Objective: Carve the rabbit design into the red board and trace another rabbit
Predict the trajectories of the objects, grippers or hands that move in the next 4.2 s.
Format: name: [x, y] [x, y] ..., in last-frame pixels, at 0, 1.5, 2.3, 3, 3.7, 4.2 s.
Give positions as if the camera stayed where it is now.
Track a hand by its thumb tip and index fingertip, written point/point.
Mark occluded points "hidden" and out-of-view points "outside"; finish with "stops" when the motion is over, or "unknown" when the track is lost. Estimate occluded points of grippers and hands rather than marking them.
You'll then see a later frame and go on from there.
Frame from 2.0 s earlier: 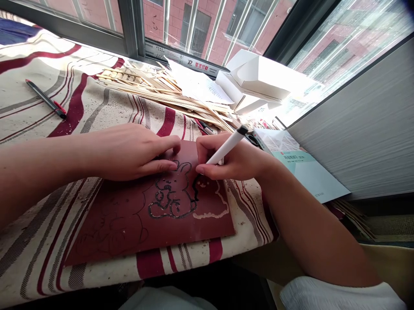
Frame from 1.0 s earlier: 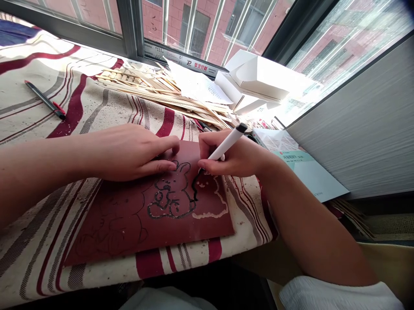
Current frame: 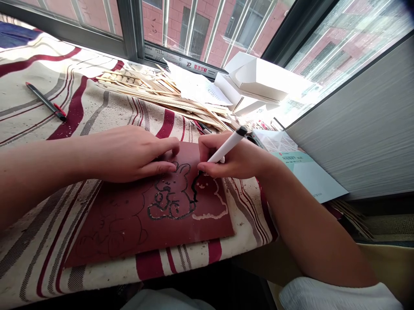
right hand: [200, 166]/[214, 163] [200, 162]/[214, 159] [203, 157]/[214, 157] stops

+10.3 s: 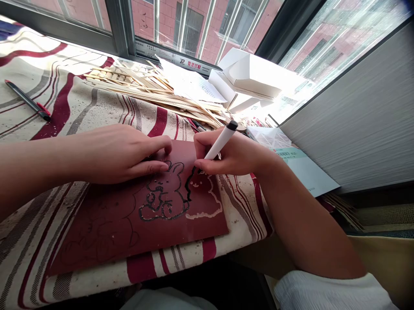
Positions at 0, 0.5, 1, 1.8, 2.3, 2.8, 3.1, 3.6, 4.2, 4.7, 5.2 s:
right hand: [198, 163]/[212, 162] [198, 164]/[213, 162] [200, 163]/[216, 159] [201, 164]/[216, 159] [199, 164]/[214, 160] [200, 164]/[215, 159] [200, 165]/[214, 160] [201, 164]/[216, 159] [203, 160]/[217, 157] [206, 157]/[218, 155] [207, 158]/[221, 154]

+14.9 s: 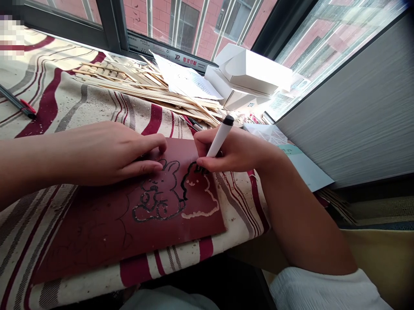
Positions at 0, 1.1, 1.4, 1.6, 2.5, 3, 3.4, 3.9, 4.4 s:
right hand: [199, 161]/[216, 156] [205, 156]/[218, 152] [202, 156]/[218, 153] [202, 155]/[216, 153] [206, 154]/[219, 151] [206, 164]/[221, 159] [203, 165]/[218, 161] stops

